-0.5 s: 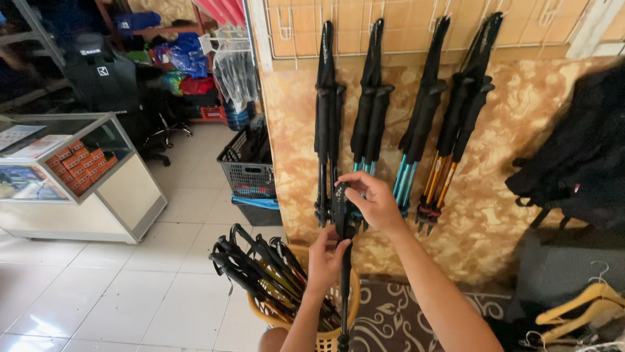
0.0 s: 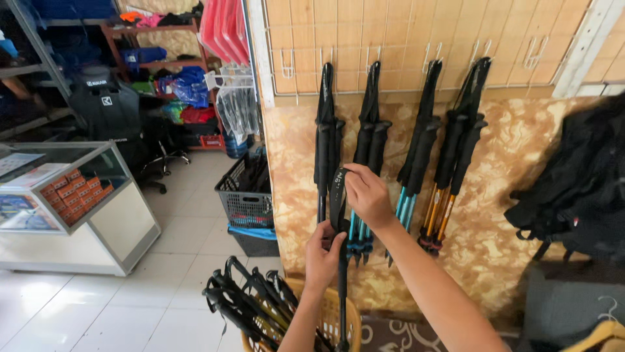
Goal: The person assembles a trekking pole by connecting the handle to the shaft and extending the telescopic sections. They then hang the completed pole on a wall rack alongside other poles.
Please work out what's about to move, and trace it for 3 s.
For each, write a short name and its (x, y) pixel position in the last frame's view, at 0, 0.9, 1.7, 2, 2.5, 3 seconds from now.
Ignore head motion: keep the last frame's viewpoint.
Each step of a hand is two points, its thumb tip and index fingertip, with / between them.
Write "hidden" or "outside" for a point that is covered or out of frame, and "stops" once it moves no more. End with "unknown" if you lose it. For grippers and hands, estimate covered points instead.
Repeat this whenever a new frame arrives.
black trekking pole: (343, 284) (324, 196) (318, 190) (317, 187) (314, 186) (317, 182)
left hand: (343, 233)/(338, 225) (333, 156)/(326, 123) (321, 124)/(319, 100) (322, 125)/(320, 99) (322, 139)/(314, 106) (325, 143)/(320, 120)
right hand: (347, 174)/(348, 177) (333, 100)/(328, 101) (328, 67)/(324, 68) (324, 65)/(321, 62) (331, 88)/(322, 56) (327, 96)/(324, 64)

